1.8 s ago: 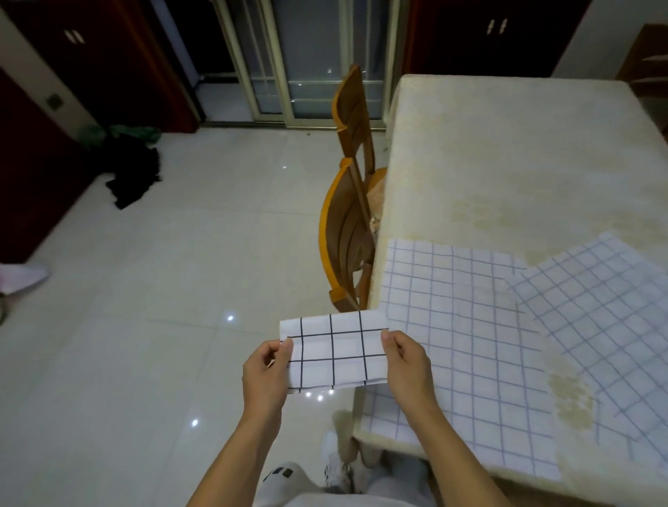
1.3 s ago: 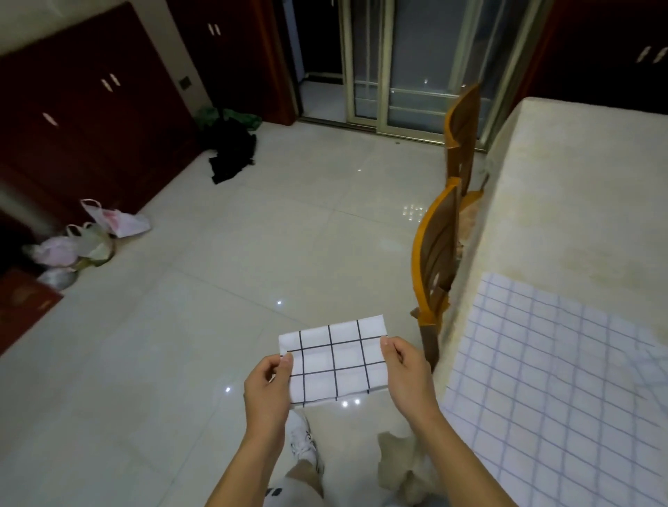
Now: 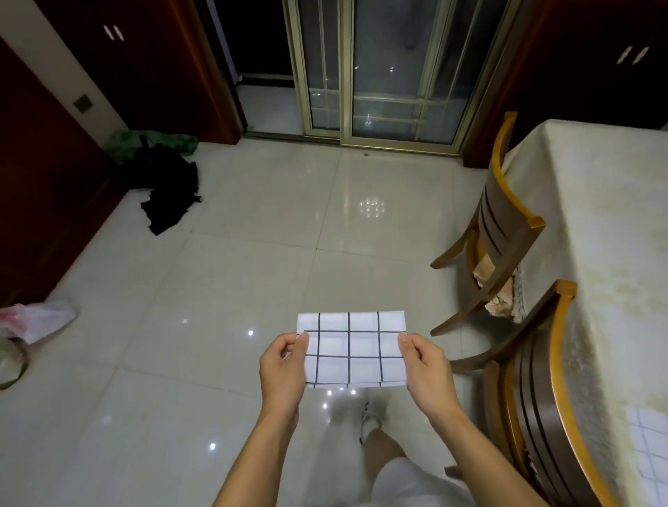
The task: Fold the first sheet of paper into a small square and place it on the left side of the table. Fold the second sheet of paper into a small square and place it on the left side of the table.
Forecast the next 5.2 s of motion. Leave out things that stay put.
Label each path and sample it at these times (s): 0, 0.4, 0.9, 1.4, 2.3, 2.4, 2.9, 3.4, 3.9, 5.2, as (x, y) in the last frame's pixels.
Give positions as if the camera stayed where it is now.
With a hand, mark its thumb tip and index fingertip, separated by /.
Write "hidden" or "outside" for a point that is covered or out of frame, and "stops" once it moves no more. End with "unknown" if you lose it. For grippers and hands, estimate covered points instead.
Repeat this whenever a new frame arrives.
white grid-patterned sheet: (351, 349) (377, 244) (384, 194) (384, 132) (504, 116) (520, 121) (555, 151) (572, 176) (587, 185) (596, 186)
left hand: (304, 335)/(310, 347) (345, 217)/(350, 227) (358, 165)/(361, 172) (362, 96)/(363, 99) (501, 72)/(500, 76) (519, 76)/(518, 80) (568, 107)/(566, 109) (589, 134)/(590, 133) (605, 143)/(602, 145) (588, 110)/(605, 112)
right hand: (401, 337)/(401, 361) (425, 223)/(425, 244) (424, 173)/(427, 185) (416, 112)/(419, 122) (545, 101)/(530, 111) (562, 107)/(547, 112) (595, 141)/(586, 141) (607, 170)/(598, 172) (620, 181)/(615, 185) (602, 121)/(624, 133)

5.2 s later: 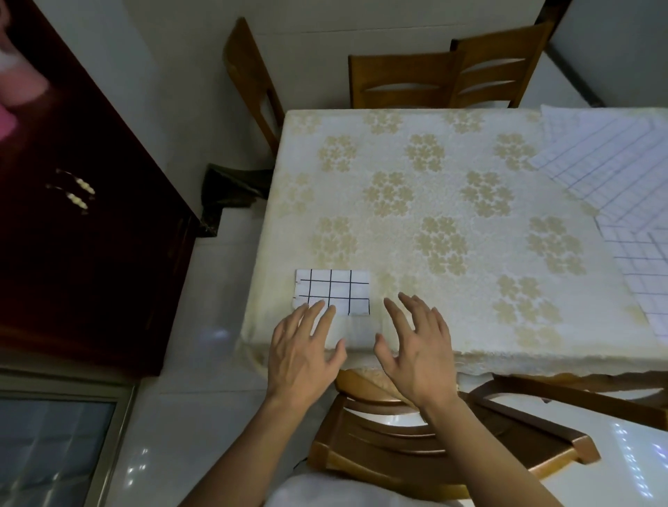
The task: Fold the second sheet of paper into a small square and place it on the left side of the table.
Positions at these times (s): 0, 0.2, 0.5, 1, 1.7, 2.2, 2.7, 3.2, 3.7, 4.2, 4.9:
left hand: (340, 342)/(327, 311) (348, 349)/(337, 319) (391, 356)/(385, 323) (530, 423)/(531, 387) outside outside outside outside outside outside outside
right hand: (380, 335)/(390, 306) (391, 342)/(403, 314) (441, 370)/(461, 342) (604, 490)/(636, 473) outside outside outside outside outside outside outside

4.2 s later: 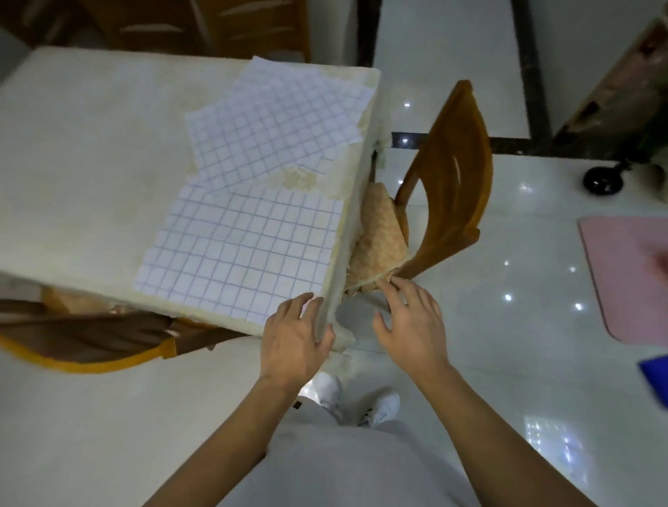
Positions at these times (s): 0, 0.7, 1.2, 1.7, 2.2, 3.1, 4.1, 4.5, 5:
left hand: (329, 329)/(317, 307) (309, 291)/(285, 270) (322, 278)/(285, 268) (332, 301)/(300, 286) (315, 334)/(301, 299) (204, 267)/(199, 261) (233, 260)/(209, 253) (237, 272)/(206, 264) (244, 285)/(216, 280)
right hand: (380, 315)/(386, 287) (331, 272)/(317, 250) (334, 257)/(312, 242) (345, 260)/(314, 253) (358, 239)/(328, 248) (275, 199)/(259, 203) (247, 221)/(243, 205) (259, 220)/(254, 195) (286, 228)/(281, 199)

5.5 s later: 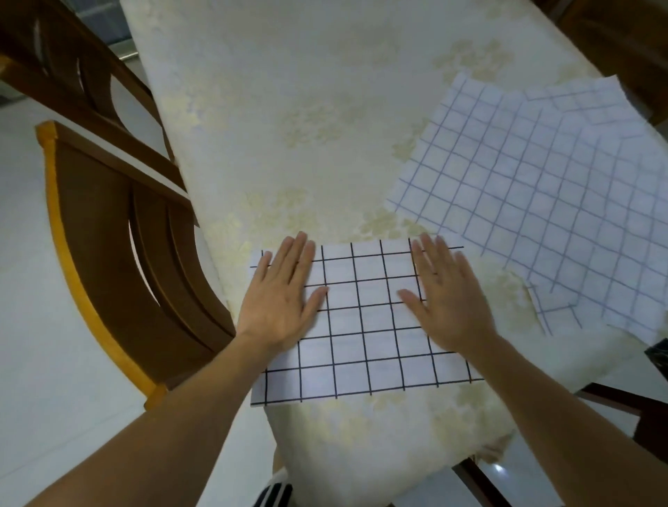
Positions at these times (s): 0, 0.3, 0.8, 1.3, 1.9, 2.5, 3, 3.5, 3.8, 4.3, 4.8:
white grid-patterned sheet: (361, 319) (364, 320) (361, 322) (367, 329) (367, 322) (420, 344) (403, 354) (380, 355) (371, 359) stops
left hand: (322, 286)/(307, 242) (316, 284)/(297, 240) (387, 277)/(414, 242) (452, 295)/(476, 284) (447, 299)/(479, 292) (512, 285)/(537, 288) (458, 280)/(463, 287) (328, 334)/(342, 340) (313, 348)/(321, 350) (391, 342)/(424, 314) (369, 311)/(392, 265)
right hand: (404, 290)/(421, 246) (425, 289)/(442, 244) (477, 318)/(506, 285) (475, 343)/(507, 323) (463, 315)/(480, 325) (542, 311)/(549, 293) (506, 353)/(484, 351) (364, 415)/(365, 389) (342, 424)/(346, 402) (388, 355)/(425, 340) (396, 393)/(461, 400)

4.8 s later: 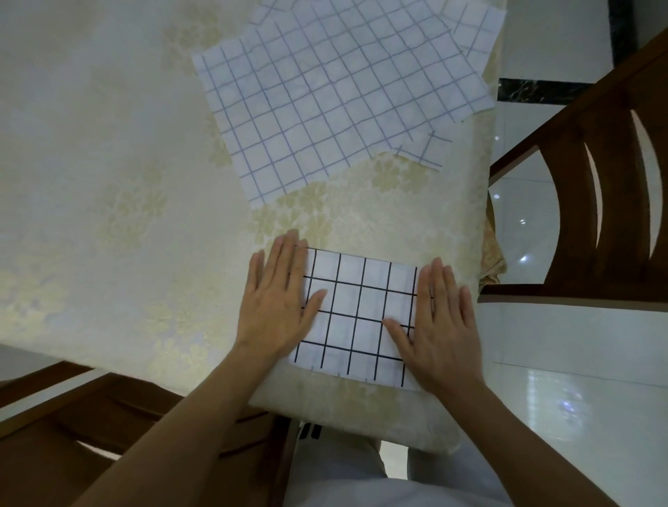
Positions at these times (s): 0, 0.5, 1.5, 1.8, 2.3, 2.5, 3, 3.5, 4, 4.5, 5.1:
white grid-patterned sheet: (356, 317) (358, 317) (348, 315) (350, 316) (356, 315) (356, 317) (339, 320) (318, 309) (323, 316) (324, 321) (327, 316)
left hand: (321, 290)/(300, 244) (311, 317)/(297, 269) (314, 289)/(292, 243) (284, 297)/(247, 275) (304, 330)/(272, 316) (306, 327)/(276, 319) (278, 309)/(267, 304) (294, 338)/(272, 305) (339, 348)/(325, 318) (323, 322)/(283, 306) (318, 335)/(271, 324)
right hand: (394, 316)/(432, 271) (384, 354)/(416, 302) (378, 286)/(400, 236) (333, 266)/(314, 232) (296, 295)/(274, 284) (297, 305)/(270, 292) (283, 300)/(277, 290) (308, 273)/(290, 277) (367, 297)/(327, 300) (327, 310)/(299, 293) (328, 306)/(302, 260)

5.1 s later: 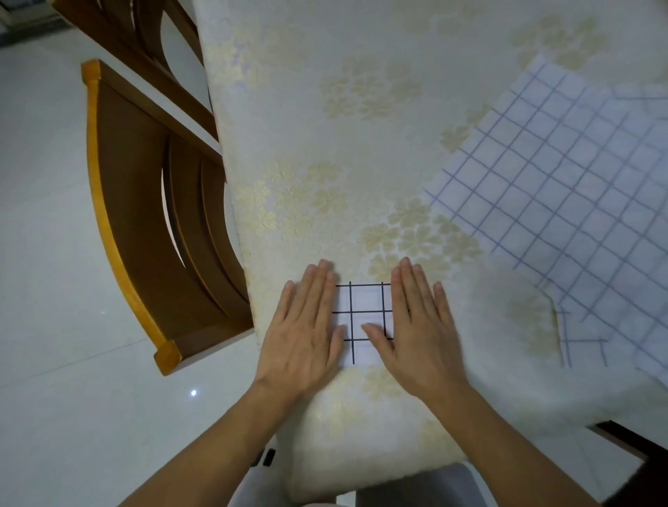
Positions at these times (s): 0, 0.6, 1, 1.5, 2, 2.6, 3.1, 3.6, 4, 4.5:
white grid-patterned sheet: (360, 323) (358, 322) (359, 326) (361, 323) (360, 328) (344, 317) (316, 346) (214, 453) outside outside
left hand: (340, 323)/(329, 275) (323, 325)/(307, 282) (297, 316)/(281, 294) (311, 320)/(293, 324) (304, 320)/(299, 323) (285, 317)/(277, 334) (244, 333)/(243, 345) (110, 494)/(124, 494) outside outside
right hand: (370, 320)/(399, 272) (378, 325)/(416, 277) (413, 315)/(445, 273) (408, 315)/(424, 325) (401, 321)/(419, 344) (402, 304)/(405, 330) (399, 339)/(395, 354) (301, 410)/(314, 418) (129, 493)/outside outside/(9, 492)

